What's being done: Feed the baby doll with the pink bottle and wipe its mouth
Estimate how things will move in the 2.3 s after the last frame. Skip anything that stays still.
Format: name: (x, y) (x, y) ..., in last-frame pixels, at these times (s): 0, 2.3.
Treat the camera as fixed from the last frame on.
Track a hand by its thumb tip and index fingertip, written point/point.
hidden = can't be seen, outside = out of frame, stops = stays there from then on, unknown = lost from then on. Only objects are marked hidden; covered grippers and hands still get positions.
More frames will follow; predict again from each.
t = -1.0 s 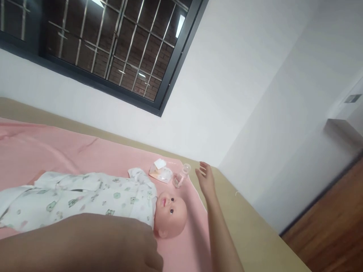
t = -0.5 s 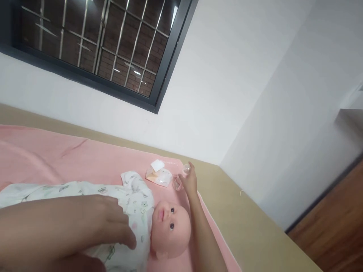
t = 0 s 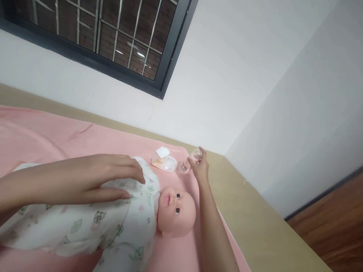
pink baby bottle: (186, 165) (98, 152)
clear bottle cap: (196, 155) (187, 170)
left hand: (138, 188)/(145, 185) (94, 153)/(96, 133)
right hand: (189, 158)/(199, 148) (182, 173)/(189, 164)

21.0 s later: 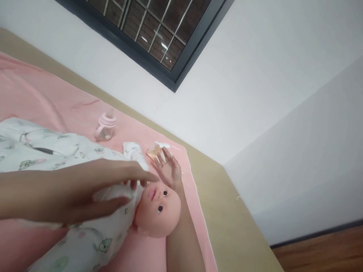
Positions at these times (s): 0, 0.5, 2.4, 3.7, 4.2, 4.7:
white folded wipe: (163, 149) (142, 150) (147, 187) (151, 191) (152, 192) (151, 187)
right hand: (171, 156)/(164, 150) (174, 172)/(151, 160) (161, 162)/(155, 157) unknown

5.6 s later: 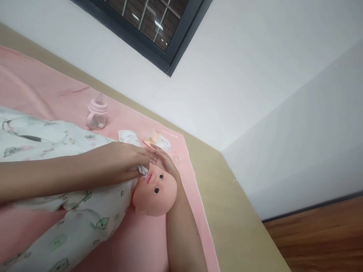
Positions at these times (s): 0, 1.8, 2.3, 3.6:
white folded wipe: (143, 171) (148, 164) (131, 147) (161, 135)
left hand: (138, 167)/(144, 177) (139, 160)/(153, 167) (136, 139)/(147, 131) (97, 101)/(93, 84)
right hand: (156, 149)/(151, 146) (157, 150)/(152, 146) (152, 151)/(140, 149) (170, 147)/(165, 139)

